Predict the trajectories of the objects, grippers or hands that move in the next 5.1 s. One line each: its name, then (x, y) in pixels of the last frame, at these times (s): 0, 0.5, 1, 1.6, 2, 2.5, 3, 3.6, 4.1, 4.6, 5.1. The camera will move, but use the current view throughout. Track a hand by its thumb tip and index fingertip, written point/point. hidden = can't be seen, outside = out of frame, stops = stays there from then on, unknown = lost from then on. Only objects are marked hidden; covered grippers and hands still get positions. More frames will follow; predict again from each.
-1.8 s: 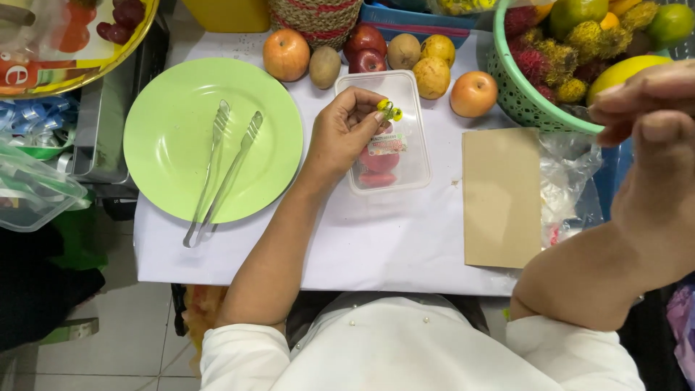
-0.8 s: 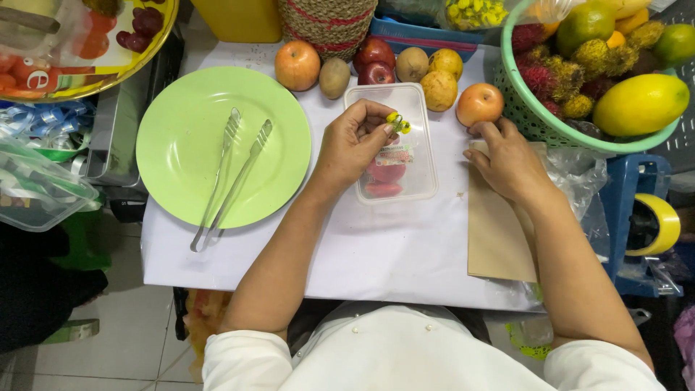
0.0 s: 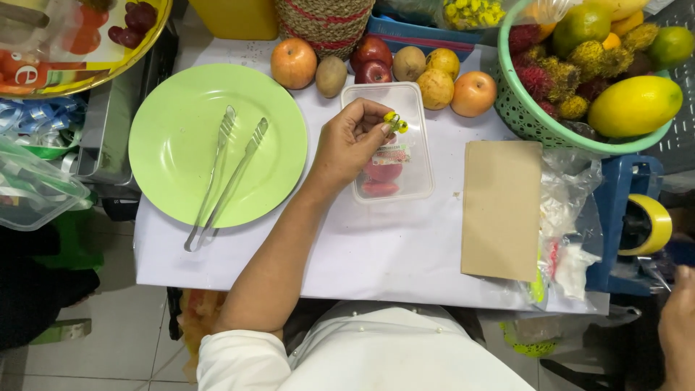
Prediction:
strip of clear adhesive tape: (658, 274) (656, 266) (659, 268) (654, 273) (650, 271) (650, 272) (650, 272) (649, 273) (648, 271) (646, 268) (488, 138)
right hand: (676, 268)/(667, 276) (655, 279)/(657, 269) (668, 273)/(668, 274) (666, 292)/(663, 282) (659, 297)/(665, 287) (656, 293)/(656, 298) (655, 287)/(646, 293) (657, 294)/(661, 299) (652, 298)/(653, 299) (675, 276)/(665, 272) (495, 143)/(501, 127)

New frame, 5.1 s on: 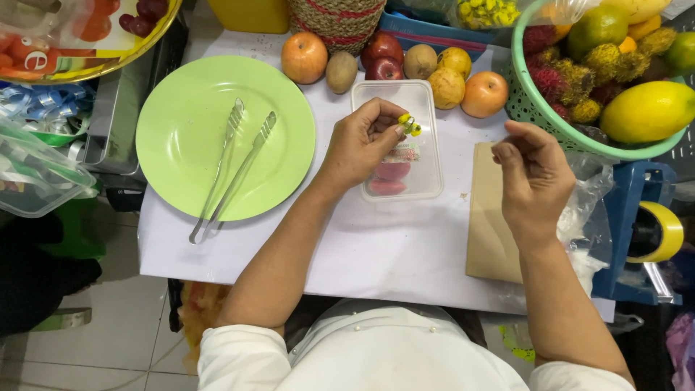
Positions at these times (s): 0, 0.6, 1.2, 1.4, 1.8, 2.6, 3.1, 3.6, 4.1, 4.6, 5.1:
strip of clear adhesive tape: (498, 139) (428, 122) (417, 119) (416, 120) hidden hidden hidden hidden hidden hidden hidden
right hand: (506, 144)/(513, 127) (435, 116)/(437, 109) (421, 116)/(424, 115) (420, 116)/(422, 116) (411, 119)/(414, 118) (410, 122)/(414, 118) (413, 121)/(416, 118) (411, 123)/(414, 121) (413, 121)/(417, 116) stops

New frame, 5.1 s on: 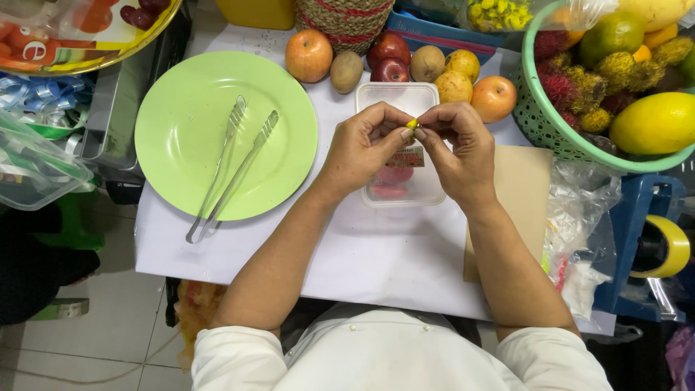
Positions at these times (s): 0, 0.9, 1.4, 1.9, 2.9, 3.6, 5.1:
left hand: (415, 134)/(420, 126) (404, 128)/(405, 122) (403, 124)/(404, 117) (405, 126)/(407, 119) (407, 129)/(411, 122) (405, 128)/(406, 121) (400, 118)/(401, 105)
right hand: (418, 126)/(424, 119) (416, 126)/(415, 117) (420, 127)/(416, 125) (430, 123)/(423, 123) (418, 127)/(421, 125) (418, 126)/(415, 123) (408, 133)/(409, 120)

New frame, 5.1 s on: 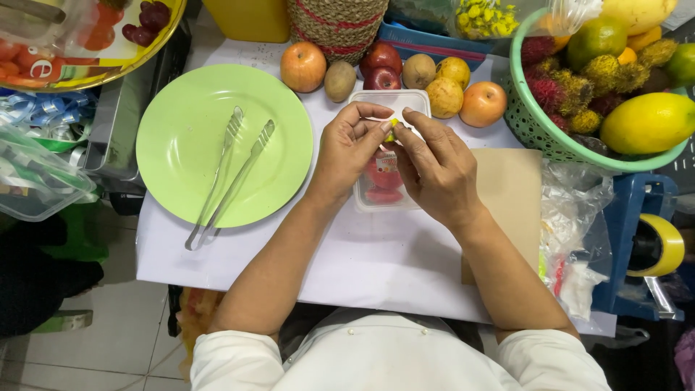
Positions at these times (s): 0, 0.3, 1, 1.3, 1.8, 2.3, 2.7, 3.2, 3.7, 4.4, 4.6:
small yellow artificial flower sprig: (391, 130) (397, 134) (393, 148) (391, 149) (390, 148) (388, 145) (396, 147) (389, 143) (395, 148) stops
left hand: (390, 125)/(391, 112) (390, 123)/(402, 118) (388, 143)/(393, 134) (386, 146)/(388, 141) (384, 145)/(385, 135) (386, 152)/(387, 142) (387, 151)/(387, 143) (386, 151)/(388, 144) (384, 148)/(388, 133) (386, 146)/(388, 143) (387, 142)/(388, 137)
right hand: (396, 139)/(396, 127) (402, 136)/(403, 127) (399, 145)/(399, 146) (397, 147)/(396, 145) (399, 145)/(398, 131) (399, 142)/(398, 143) (409, 146)/(404, 140) (403, 147)/(399, 146) (411, 144)/(408, 140) (403, 146)/(399, 145) (408, 141)/(403, 138)

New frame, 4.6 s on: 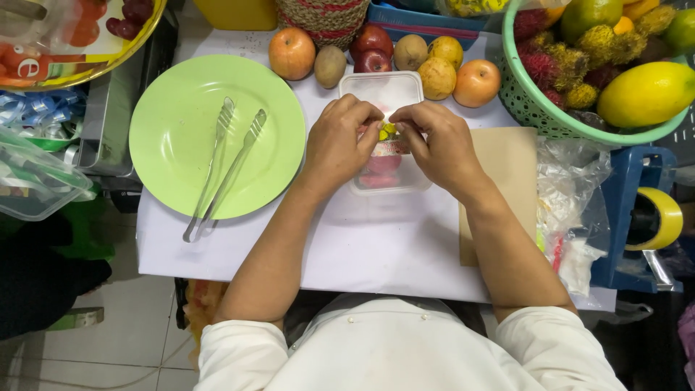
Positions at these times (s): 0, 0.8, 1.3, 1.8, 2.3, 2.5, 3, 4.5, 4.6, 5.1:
small yellow artificial flower sprig: (387, 130) (384, 131) (384, 131) (376, 135) (373, 135) (373, 137) (478, 113) stops
clear lidded plastic container of red fruit: (384, 133) (384, 134) (384, 133) (384, 134) (383, 134) (382, 133) (385, 133) (460, 122) (487, 114) (443, 140)
left hand: (378, 125)/(380, 120) (376, 119)/(369, 89) (356, 121)/(340, 86) (362, 125)/(339, 82) (363, 127)/(336, 81) (364, 126)/(329, 79) (357, 122)/(336, 88) (346, 114)/(356, 96) (350, 115)/(362, 102) (376, 125)/(386, 99)
right hand: (399, 123)/(395, 120) (479, 141)/(476, 132) (514, 145)/(514, 134) (394, 149)/(382, 130) (389, 150)/(375, 133) (395, 145)/(380, 139) (439, 149)/(444, 142) (514, 166)/(498, 128) (547, 161)/(522, 121) (502, 172)/(486, 141)

